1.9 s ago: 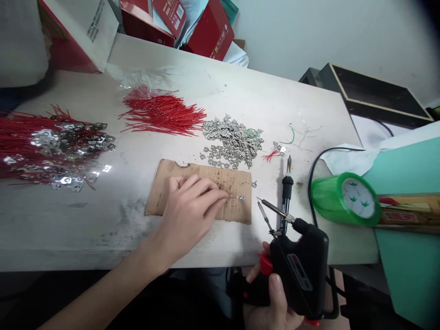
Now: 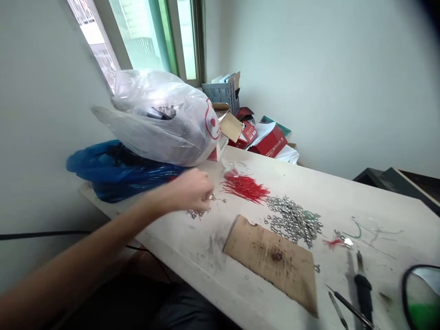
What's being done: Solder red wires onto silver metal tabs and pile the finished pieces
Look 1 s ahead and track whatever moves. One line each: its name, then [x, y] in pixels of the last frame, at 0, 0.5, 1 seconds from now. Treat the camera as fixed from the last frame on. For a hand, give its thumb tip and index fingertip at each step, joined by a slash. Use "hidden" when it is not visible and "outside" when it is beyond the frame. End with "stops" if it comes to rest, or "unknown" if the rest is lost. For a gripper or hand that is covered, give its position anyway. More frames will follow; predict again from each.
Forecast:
left hand: [206, 200]/[203, 204] [177, 182]/[175, 184] outside/[284, 303]

